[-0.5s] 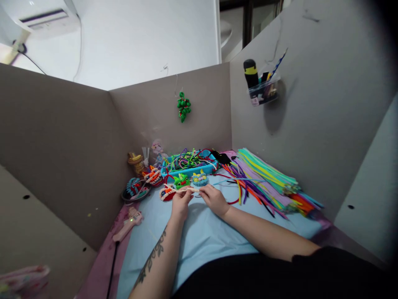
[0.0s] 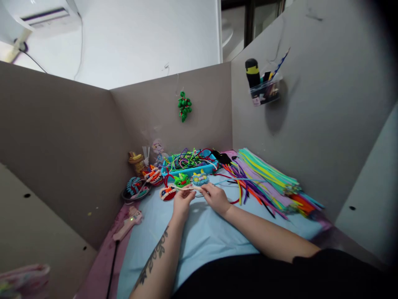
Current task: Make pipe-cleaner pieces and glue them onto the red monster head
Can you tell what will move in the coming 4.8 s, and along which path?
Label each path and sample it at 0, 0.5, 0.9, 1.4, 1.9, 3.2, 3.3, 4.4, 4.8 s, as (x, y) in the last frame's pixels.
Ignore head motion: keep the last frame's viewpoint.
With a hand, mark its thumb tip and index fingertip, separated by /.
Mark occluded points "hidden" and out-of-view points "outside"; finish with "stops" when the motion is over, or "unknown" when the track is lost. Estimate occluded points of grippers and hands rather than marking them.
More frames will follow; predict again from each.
cream pipe cleaner: (195, 188) (196, 191) (197, 194) (196, 196) (197, 192) (196, 195) (196, 195) (195, 202) (197, 207)
left hand: (196, 192)/(193, 186) (193, 192)/(193, 190) (194, 193)/(194, 196) (193, 191)/(191, 192) (195, 194)/(194, 191) (196, 196)/(194, 195) (196, 196)/(195, 195) (195, 194)/(197, 199) (198, 196)/(198, 201)

